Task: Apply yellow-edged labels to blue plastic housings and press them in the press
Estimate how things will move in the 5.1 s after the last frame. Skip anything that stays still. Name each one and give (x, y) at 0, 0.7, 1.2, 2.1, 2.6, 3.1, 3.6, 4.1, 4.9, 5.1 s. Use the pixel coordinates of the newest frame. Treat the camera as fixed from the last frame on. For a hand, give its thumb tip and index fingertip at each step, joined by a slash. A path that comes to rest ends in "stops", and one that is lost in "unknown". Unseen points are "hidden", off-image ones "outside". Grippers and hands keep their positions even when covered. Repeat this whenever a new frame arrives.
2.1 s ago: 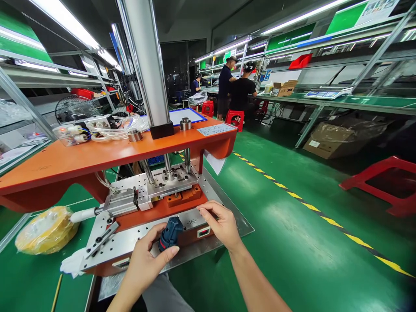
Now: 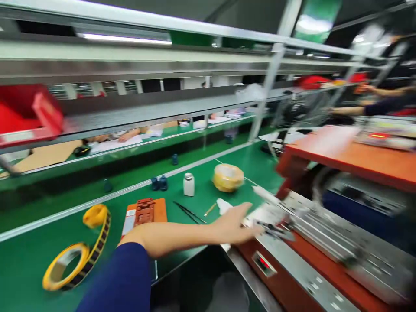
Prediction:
blue plastic housing: hidden (42, 200) (42, 197) (40, 190) stops
blue plastic housing: (108, 185) (108, 185) (108, 185) (130, 203) (145, 213) stops
black tweezers: (189, 212) (189, 212) (189, 212) (189, 212) (189, 212) (187, 212) (189, 214) (188, 192) (130, 195) (135, 194)
clear hinged jig lid: hidden hidden hidden (139, 259) (139, 259) (138, 218) (146, 225) stops
left hand: (269, 227)/(264, 214) (58, 193)/(55, 192) (63, 195)/(41, 193) (128, 190)/(137, 187) (110, 277)/(124, 270) (118, 212)/(131, 209) (104, 210)/(107, 207) (105, 208)/(105, 207) (102, 214)/(100, 218) (107, 211)/(106, 215)

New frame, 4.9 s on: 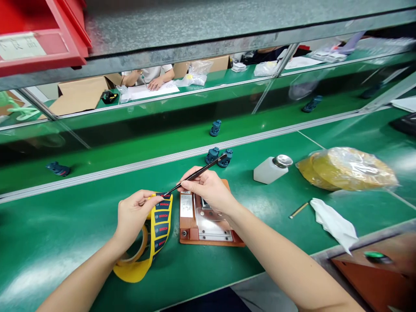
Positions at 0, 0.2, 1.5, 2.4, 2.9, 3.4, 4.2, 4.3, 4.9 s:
black tweezers: (195, 174) (200, 173) (228, 170) (225, 171) (248, 161) (249, 200) (266, 211) stops
roll of yellow-edged labels: (139, 244) (140, 243) (137, 234) stops
clear hinged jig lid: (212, 217) (212, 217) (212, 217) (212, 217) (212, 212) (225, 275) (222, 264) (223, 265) (218, 270)
left hand: (162, 196)/(157, 197) (167, 194)/(163, 194) (215, 252)/(219, 229) (223, 238)/(217, 211) (225, 240)/(218, 206) (221, 278)/(244, 295) (222, 269)/(232, 261) (223, 269)/(232, 262) (212, 238)/(227, 232)
right hand: (180, 182)/(183, 181) (186, 181)/(188, 180) (222, 179)/(222, 181) (220, 179)/(221, 181) (237, 167)/(237, 168) (257, 209)/(255, 196) (220, 209)/(206, 204) (220, 211)/(206, 206) (201, 211)/(214, 199)

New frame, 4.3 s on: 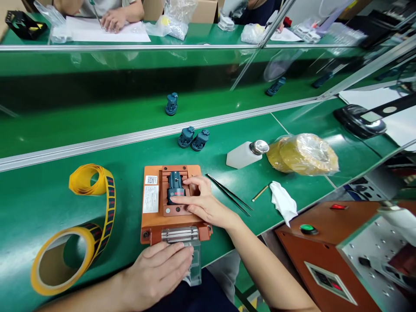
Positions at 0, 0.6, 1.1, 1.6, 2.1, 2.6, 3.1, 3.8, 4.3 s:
blue plastic housing: (176, 187) (174, 187) (223, 209) (239, 218) (228, 217) (206, 224) (216, 216) (242, 206) (236, 211)
clear hinged jig lid: (185, 263) (180, 271) stops
left hand: (185, 267)/(195, 260) (172, 252)/(190, 251) (226, 186)/(218, 171) (247, 206)/(236, 183) (243, 195)/(229, 178) (217, 184)/(208, 200) (222, 177)/(210, 189) (277, 234)/(234, 172) (270, 232)/(233, 177)
right hand: (187, 206)/(172, 199) (166, 206)/(182, 190) (215, 232)/(222, 198) (232, 225)/(227, 220) (246, 202)/(212, 207) (222, 225)/(204, 223) (216, 244)/(208, 198) (225, 221)/(244, 192) (239, 226)/(258, 203)

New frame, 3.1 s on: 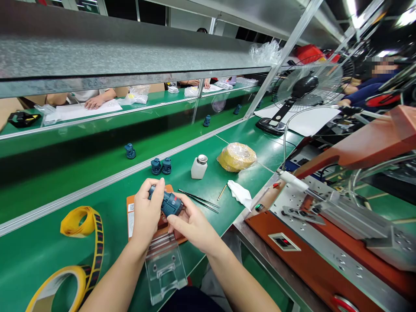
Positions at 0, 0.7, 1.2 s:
blue plastic housing: (167, 203) (180, 194) (177, 197)
left hand: (163, 179)/(163, 190) (188, 196)/(177, 177) (194, 201)/(176, 180)
right hand: (167, 217)/(166, 198) (179, 209)/(184, 187) (188, 210)/(186, 188)

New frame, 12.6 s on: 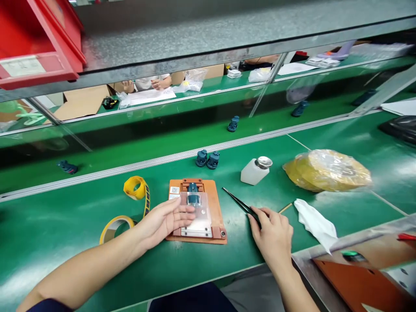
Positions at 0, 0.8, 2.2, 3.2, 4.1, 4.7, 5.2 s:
black tweezers: (242, 205) (262, 187) (196, 167) (211, 171) (212, 171) (245, 167) (236, 192)
clear hinged jig lid: (195, 212) (196, 212) (196, 212) (196, 212) (196, 212) (196, 211) (200, 265)
left hand: (182, 200)/(189, 204) (149, 186)/(147, 181) (151, 185)/(142, 181) (195, 241)/(201, 223) (197, 237)/(201, 211) (198, 229)/(192, 192) (192, 280)/(204, 280)
right hand: (252, 215)/(253, 208) (257, 199)/(250, 194) (185, 178)/(189, 178) (201, 181)/(204, 182) (201, 181)/(204, 183) (226, 178)/(228, 179) (235, 208)/(231, 197)

